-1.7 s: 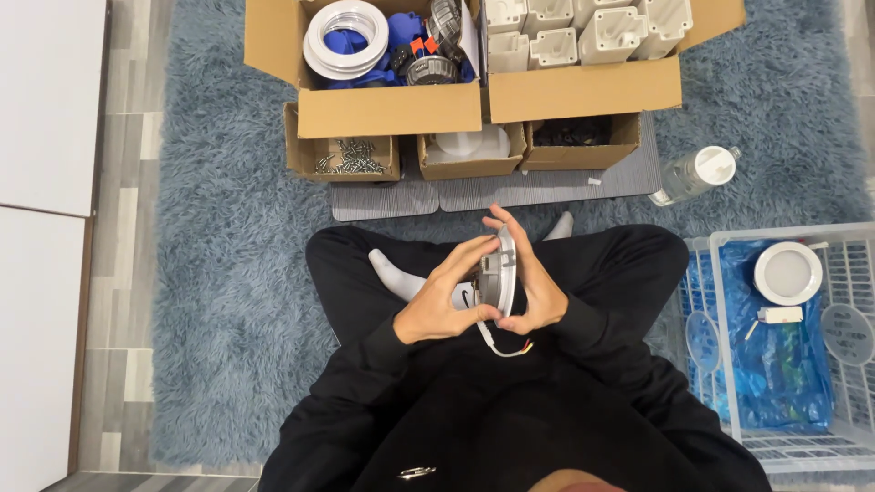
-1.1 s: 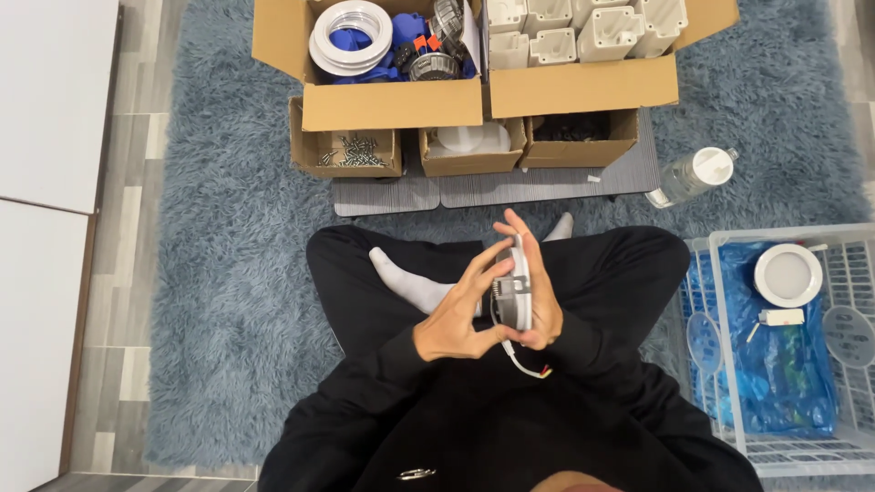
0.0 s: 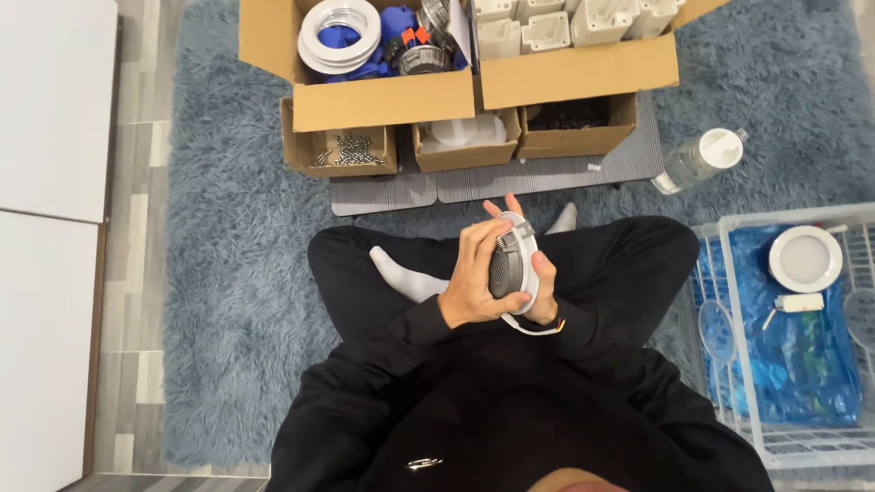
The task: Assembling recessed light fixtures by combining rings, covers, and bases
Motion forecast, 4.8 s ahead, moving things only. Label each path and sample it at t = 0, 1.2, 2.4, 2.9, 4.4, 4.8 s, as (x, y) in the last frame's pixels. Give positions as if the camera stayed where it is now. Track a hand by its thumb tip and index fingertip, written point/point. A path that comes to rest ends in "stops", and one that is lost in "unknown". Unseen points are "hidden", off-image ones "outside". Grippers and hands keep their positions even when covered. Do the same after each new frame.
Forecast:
white downlight with grey base and white wire: (514, 264) (666, 241) (758, 278) (807, 283) (725, 258) (725, 258)
left hand: (532, 304)/(510, 225) (481, 277)/(489, 245) (417, 246)/(412, 233) (415, 244)/(409, 232) (435, 176)/(437, 163) (370, 51)/(351, 23)
right hand: (538, 261)/(513, 199) (686, 241)/(685, 222) (776, 298)/(782, 284) (804, 307)/(813, 287) (664, 207)/(669, 207) (591, 212)/(598, 217)

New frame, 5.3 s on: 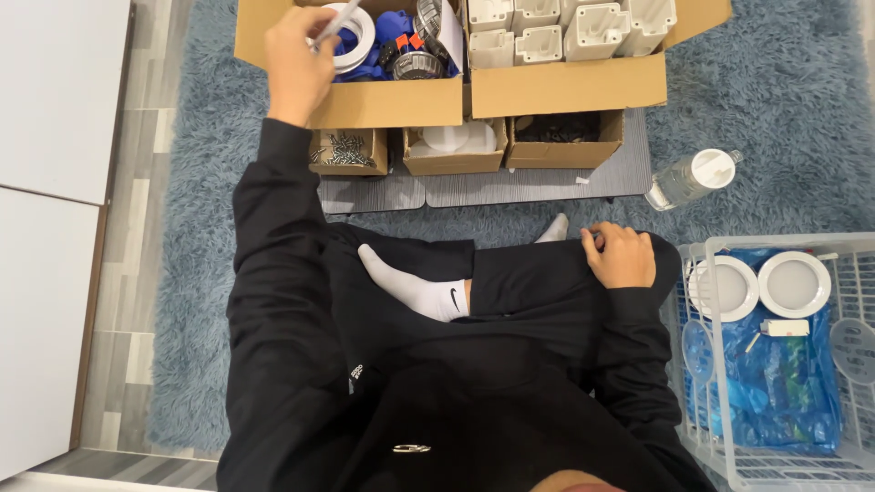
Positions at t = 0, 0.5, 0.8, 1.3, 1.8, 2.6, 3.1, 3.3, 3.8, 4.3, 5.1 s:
white trim ring: (335, 25) (341, 83) (394, 171) (424, 227) (434, 237) (421, 160) (447, 107) (458, 110) stops
frosted round diffuser cover: hidden hidden hidden hidden hidden (485, 104) (491, 88) (470, 99) (467, 106) stops
left hand: (330, 42)/(333, 16) (321, 101)/(306, 70) (363, 169)/(351, 136) (407, 236)/(407, 212) (418, 246)/(419, 223) (417, 204)/(403, 148) (459, 156)/(426, 100) (463, 155)/(436, 109) (462, 161)/(440, 122) stops
right hand: (588, 230)/(597, 235) (582, 232)/(590, 232) (533, 205)/(533, 196) (434, 156)/(458, 162) (418, 162)/(438, 170) (508, 113)/(511, 75) (514, 100)/(519, 57) (494, 107)/(495, 71) (490, 109)/(489, 81) (486, 111)/(490, 88) (477, 117)/(483, 92)

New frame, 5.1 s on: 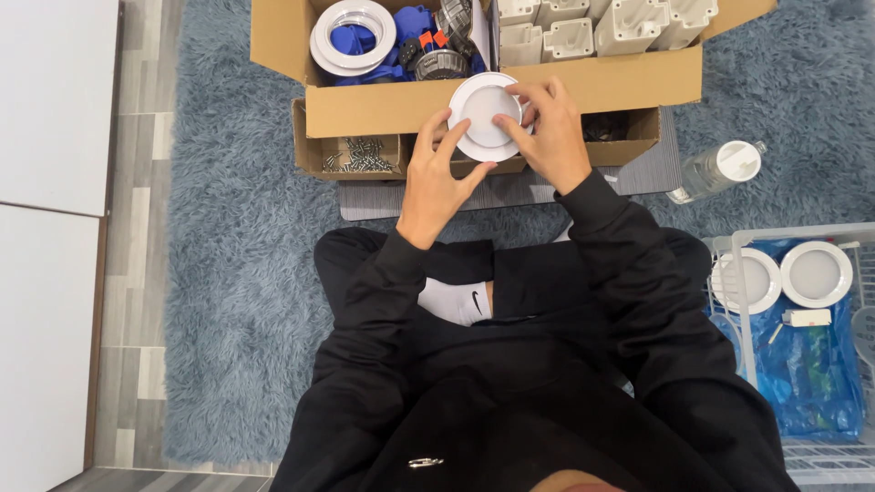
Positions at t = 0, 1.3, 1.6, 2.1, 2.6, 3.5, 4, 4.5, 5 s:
grey finned light base with orange clips: (457, 16) (457, 16) (457, 16) (445, 21) (410, 22) (485, 196) (484, 165) (494, 131) (492, 105)
left hand: (490, 165)/(467, 122) (492, 142)/(463, 98) (461, 62)/(440, 18) (453, 48)/outside (418, 67)/outside (468, 215)/(455, 181) (481, 176)/(458, 142) (481, 136)/(474, 112) (485, 108)/(475, 89)
right hand: (500, 121)/(507, 96) (547, 211)/(546, 200) (518, 235)/(522, 215) (489, 242)/(492, 217) (502, 230)/(505, 210) (512, 199)/(508, 178) (513, 159)/(516, 134) (520, 129)/(517, 102) (510, 105)/(516, 81)

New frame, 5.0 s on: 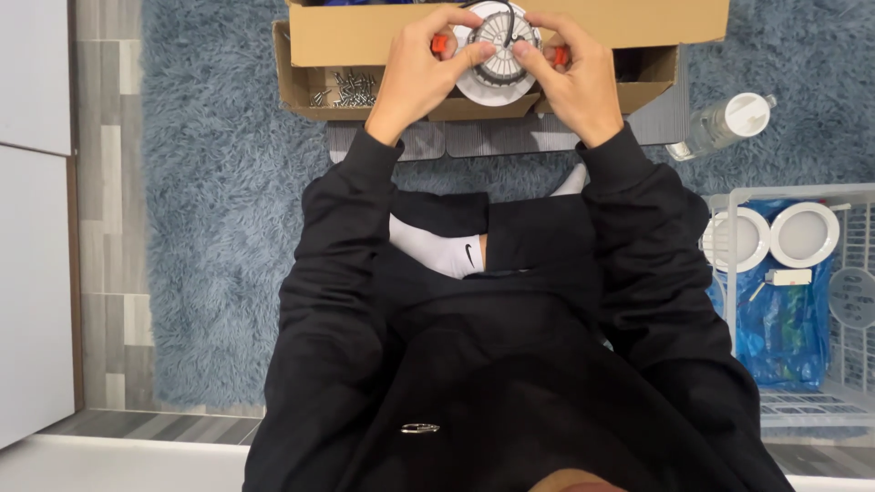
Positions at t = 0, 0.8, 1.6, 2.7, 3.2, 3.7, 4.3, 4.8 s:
white trim ring: (496, 60) (498, 57) (506, 64) (523, 247) (531, 268) (540, 273) (526, 245) (510, 252)
grey finned light base with orange clips: (499, 49) (499, 53) (504, 60) (498, 247) (504, 269) (520, 276) (509, 251) (486, 249)
left hand: (490, 54)/(479, 29) (485, 53)/(470, 36) (493, 91)/(516, 29) (509, 285)/(512, 213) (522, 302)/(520, 227) (528, 302)/(523, 236) (527, 276)/(509, 213) (504, 282)/(494, 215)
right hand: (518, 51)/(527, 22) (511, 56)/(524, 31) (504, 61)/(538, 28) (500, 302)/(522, 177) (504, 326)/(534, 196) (516, 296)/(537, 190) (528, 259)/(517, 181) (536, 224)/(503, 208)

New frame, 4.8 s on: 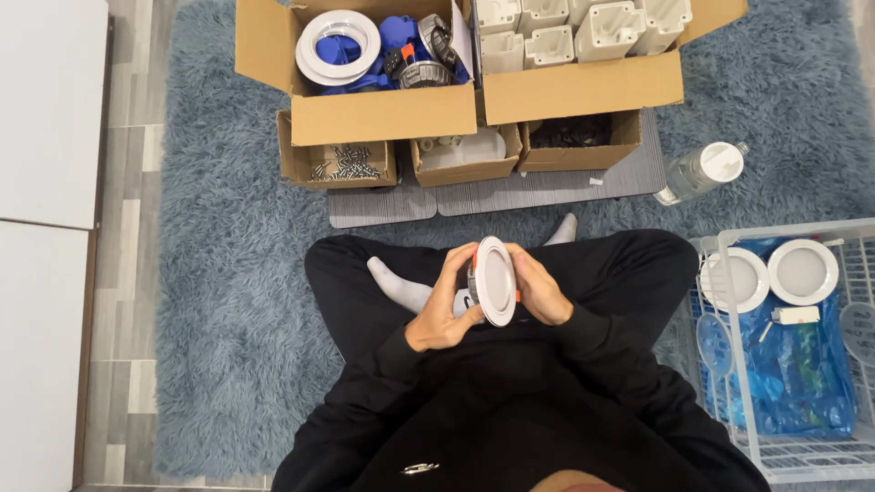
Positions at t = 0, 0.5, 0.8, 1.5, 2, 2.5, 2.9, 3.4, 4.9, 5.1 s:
white trim ring: (495, 282) (494, 274) (490, 276) (491, 285) (499, 288) (515, 277) (633, 192) (797, 281) (713, 216) (713, 216)
frosted round diffuser cover: (498, 282) (494, 274) (490, 277) (491, 289) (503, 283) (515, 277) (633, 192) (797, 281) (713, 216) (713, 216)
grey finned light base with orange clips: (473, 280) (480, 276) (484, 274) (494, 269) (499, 275) hidden hidden hidden hidden hidden
left hand: (490, 309)/(477, 247) (464, 275)/(477, 250) (465, 275)/(476, 253) (468, 286)/(477, 264) (475, 289)/(483, 270) (490, 281)/(495, 259) (452, 246)/(451, 215) (412, 256)/(405, 246) (408, 207)/(413, 191) (352, 116)/(345, 103)
right hand: (522, 257)/(491, 244) (522, 261)/(509, 249) (518, 269)/(508, 258) (514, 294)/(508, 259) (515, 297)/(511, 266) (532, 289)/(534, 267) (669, 191)/(668, 201) (825, 292)/(812, 290) (691, 145)/(693, 129) (578, 135)/(575, 117)

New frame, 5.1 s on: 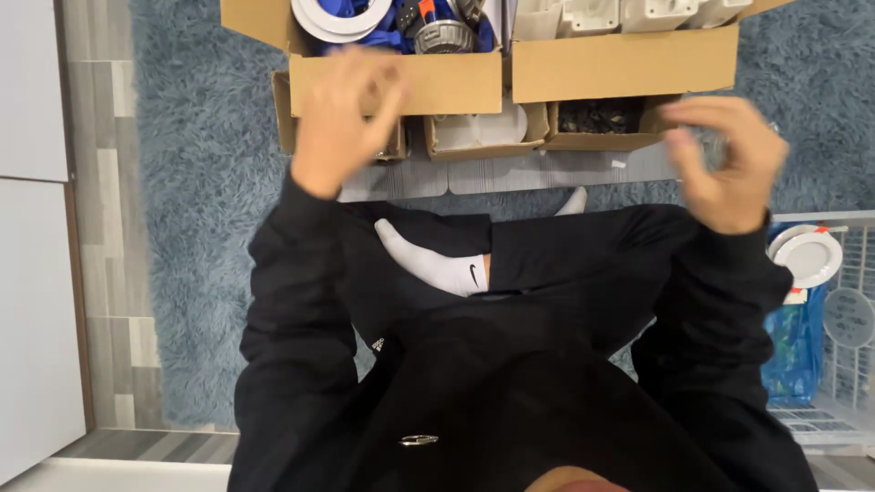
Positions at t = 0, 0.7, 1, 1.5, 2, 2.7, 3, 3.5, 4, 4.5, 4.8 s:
white trim ring: (342, 10) outside (416, 54) (431, 83) (433, 90) (460, 91) (469, 94) stops
frosted round diffuser cover: hidden hidden hidden hidden (483, 115) (524, 101) (483, 91) (470, 97) stops
left hand: (403, 95)/(394, 78) (348, 37)/outside (389, 95)/(364, 27) (424, 137)/(403, 83) (417, 128)/(412, 93) (478, 143)/(452, 98) (479, 146)/(445, 86) (485, 148)/(443, 90) stops
right hand: (669, 138)/(671, 117) (436, 158)/(451, 146) (435, 157)/(467, 144) (444, 148)/(467, 144) (495, 131)/(498, 118) (552, 95)/(561, 70) (512, 94)/(512, 67) (501, 91)/(502, 70) (498, 88)/(500, 70) (490, 97)/(497, 74) (486, 101)/(485, 88)

